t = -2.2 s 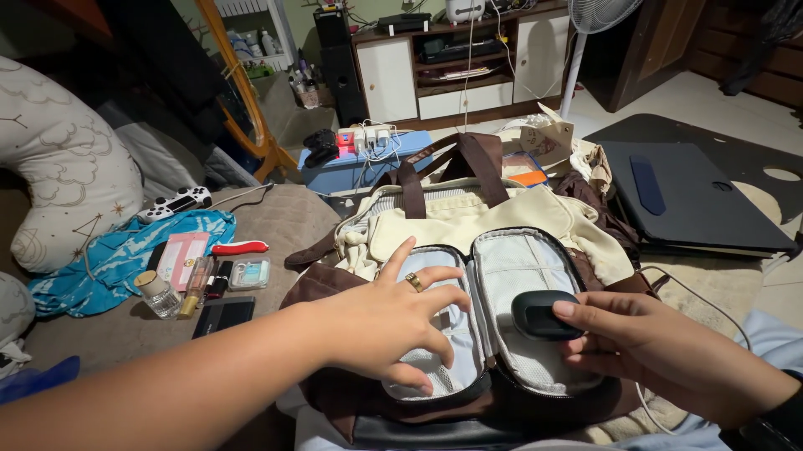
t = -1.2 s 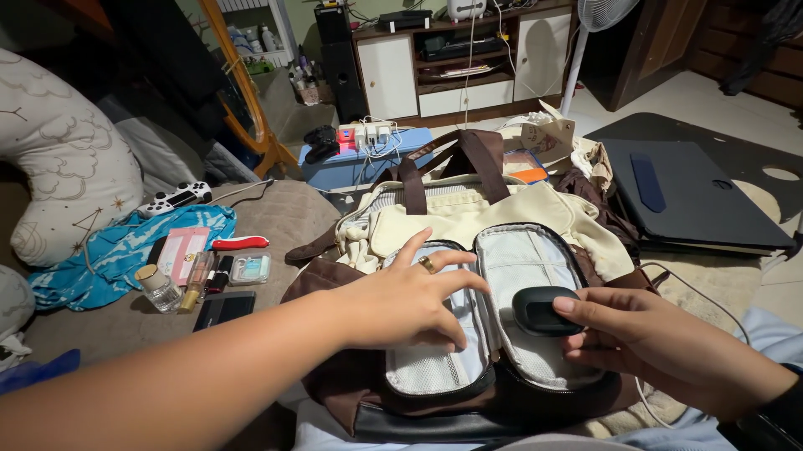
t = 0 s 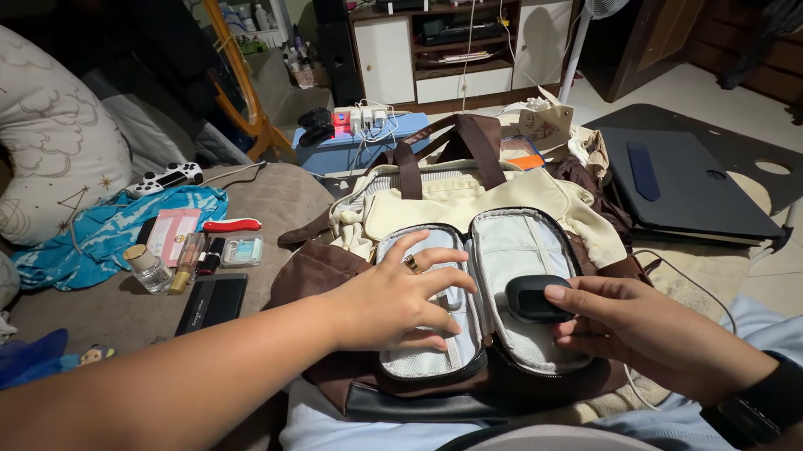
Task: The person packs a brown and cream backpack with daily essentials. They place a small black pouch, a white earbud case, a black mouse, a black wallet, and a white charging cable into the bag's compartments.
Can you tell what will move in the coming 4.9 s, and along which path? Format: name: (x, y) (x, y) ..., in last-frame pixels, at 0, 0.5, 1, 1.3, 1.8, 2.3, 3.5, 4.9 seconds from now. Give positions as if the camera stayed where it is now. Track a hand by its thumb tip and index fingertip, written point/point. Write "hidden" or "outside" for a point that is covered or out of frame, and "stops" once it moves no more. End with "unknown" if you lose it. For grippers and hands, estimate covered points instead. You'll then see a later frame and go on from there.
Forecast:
black earbud case: (538, 298) (539, 302) (542, 300) (543, 300) (519, 293) (471, 320) (458, 326) (445, 338)
left hand: (441, 355)/(445, 336) (432, 360)/(438, 341) (433, 352)/(432, 343) (407, 331)/(423, 320) (424, 328)/(429, 324) (425, 326)/(428, 322) (424, 334)/(430, 329) (420, 339)/(424, 337)
right hand: (553, 294)/(553, 309) (552, 296)/(553, 314) (553, 296)/(555, 314) (551, 293)/(553, 312) (534, 285)/(540, 292) (474, 316)/(498, 309) (495, 335)/(485, 311) (553, 335)/(457, 336)

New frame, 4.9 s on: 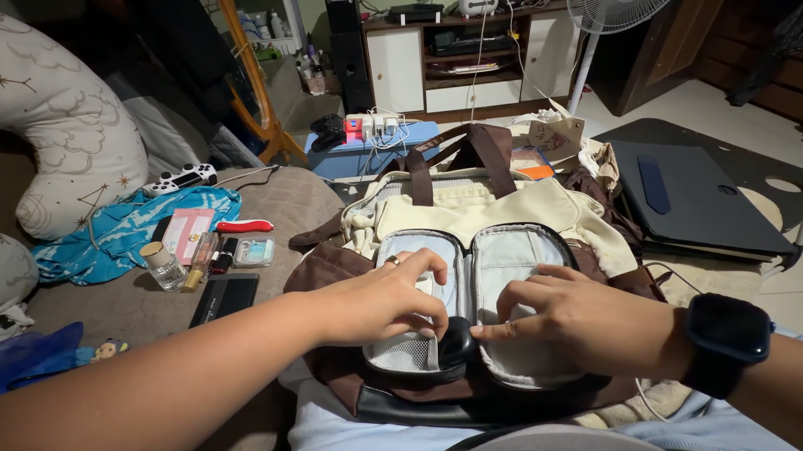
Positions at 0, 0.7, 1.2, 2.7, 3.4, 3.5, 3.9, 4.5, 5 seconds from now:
black earbud case: (453, 342) (408, 354) (402, 349) (402, 349) hidden hidden hidden hidden hidden
black and silver external hard drive: (225, 301) (225, 301) (225, 301) (225, 301) (225, 301) (225, 301) (93, 325) (135, 319) (181, 237)
left hand: (427, 343)/(431, 341) (426, 344)/(432, 339) (422, 331)/(431, 293) (416, 302)/(425, 278) (227, 297)/(237, 288) (222, 305)/(228, 298) (229, 307)/(210, 299) (247, 302)/(232, 315) (239, 246)/(255, 240)
right hand: (559, 342)/(463, 341) (510, 340)/(440, 348) (562, 338)/(541, 274) (617, 273)/(590, 254) (370, 233)/(343, 237) (325, 246)/(298, 255) (242, 303)/(241, 318) (265, 320)/(270, 333) (293, 245)/(283, 253)

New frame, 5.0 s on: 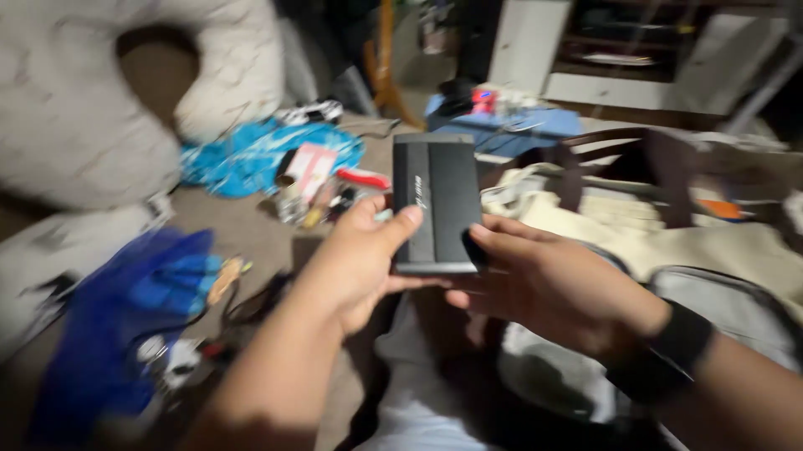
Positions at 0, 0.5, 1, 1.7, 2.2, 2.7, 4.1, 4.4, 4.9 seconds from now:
black zippered pouch with gray lining: (621, 345) (621, 345) (621, 345) (621, 345) (631, 321) (661, 333) (665, 357) stops
black and silver external hard drive: (437, 204) outside outside outside outside outside outside outside outside
left hand: (414, 211)/(420, 207) (755, 271)/(703, 253) outside outside outside/(746, 381) outside/(784, 393) (798, 400)/outside outside (800, 424)/outside
right hand: (480, 230)/(458, 233) outside/(769, 265) outside outside outside outside outside outside outside

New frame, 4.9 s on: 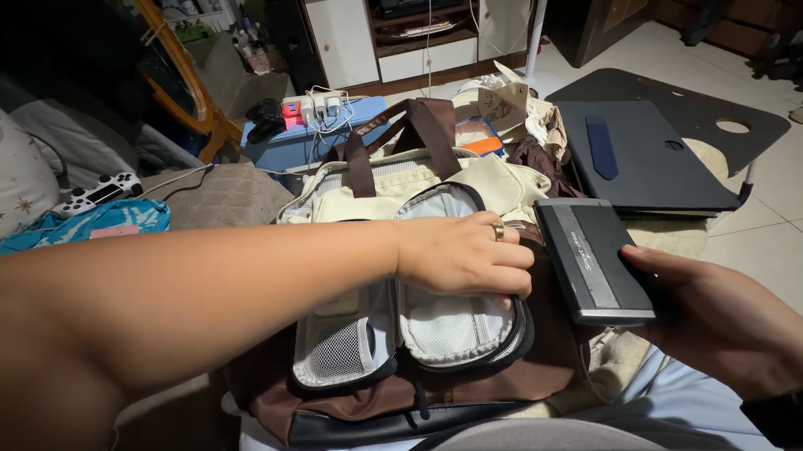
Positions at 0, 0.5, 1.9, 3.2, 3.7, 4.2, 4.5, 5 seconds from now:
black zippered pouch with gray lining: (412, 301) (404, 293) (341, 290) (340, 292) (343, 289) (338, 311) (346, 318) (345, 309)
black and silver external hard drive: (593, 261) (572, 256) (518, 211) (417, 197) (383, 199) stops
left hand: (500, 310)/(511, 296) (321, 282)/(344, 274) (279, 351)/(309, 318) (293, 357)/(313, 312) (292, 350)/(313, 310) (300, 347)/(315, 322) (300, 339)/(300, 319) (292, 351)/(312, 328)
right hand: (630, 241)/(600, 265) (606, 235)/(580, 254) (559, 191)/(540, 208) (428, 194)/(439, 196) (395, 198)/(381, 168) (281, 370)/(210, 319) (263, 363)/(254, 303) (340, 352)/(342, 287)

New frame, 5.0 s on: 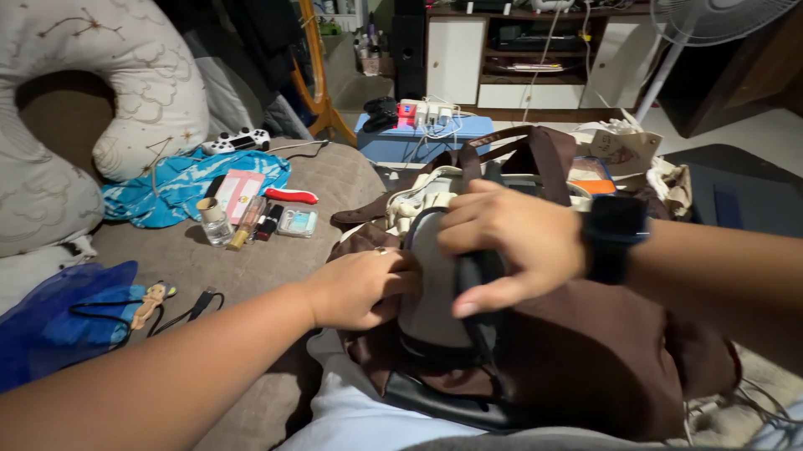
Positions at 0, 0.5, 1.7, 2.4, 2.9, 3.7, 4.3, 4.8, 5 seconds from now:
black zippered pouch with gray lining: (449, 288) (503, 293) stops
black and silver external hard drive: (518, 198) (518, 198) (518, 198) (509, 201) (521, 179) (591, 216) (644, 229) (772, 309) (774, 314)
left hand: (390, 311)/(414, 296) (395, 307)/(415, 301) (491, 181)/(497, 171) (498, 196)/(491, 199) (504, 177)/(503, 177) (550, 198)/(551, 209) (573, 164)/(569, 192) (622, 199)/(577, 248) (626, 213)/(576, 260)
right hand: (467, 316)/(472, 263) (602, 396)/(607, 348) (615, 213)/(595, 202) (548, 187)/(541, 205) (546, 181)/(539, 187) (615, 215)/(593, 226) (671, 228)/(648, 237) outside/(784, 322) outside/(778, 323)

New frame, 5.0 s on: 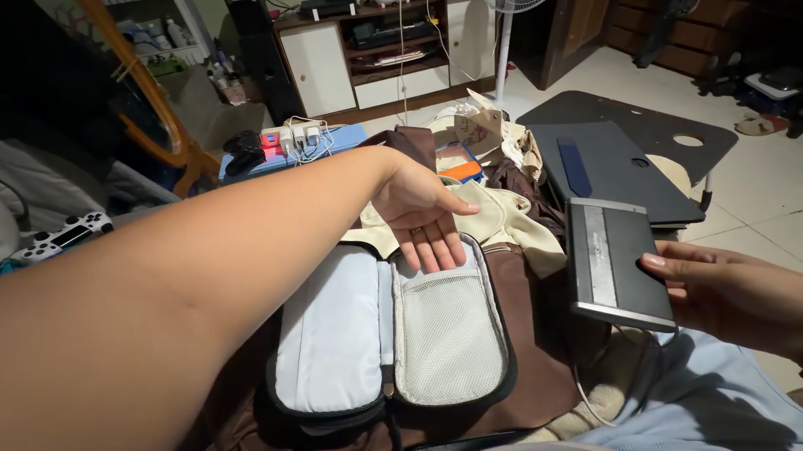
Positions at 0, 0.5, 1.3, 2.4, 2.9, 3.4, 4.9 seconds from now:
black zippered pouch with gray lining: (391, 331) (392, 329) (393, 334) (390, 341) (394, 340) (386, 352) (407, 327)
black and silver external hard drive: (617, 263) (589, 247) (471, 161) (461, 237) (465, 241) (470, 258) (432, 202)
left hand: (480, 210)/(457, 263) (490, 224)/(460, 287) (471, 268)/(460, 286) (462, 283)/(462, 293) (462, 282)/(456, 287) (462, 292)/(457, 302) (459, 262)/(458, 274)
right hand: (642, 257)/(628, 264) (611, 239)/(598, 252) (490, 156)/(488, 168) (452, 211)/(459, 209) (443, 226)/(436, 218) (449, 238)/(447, 226) (429, 175)/(420, 208)

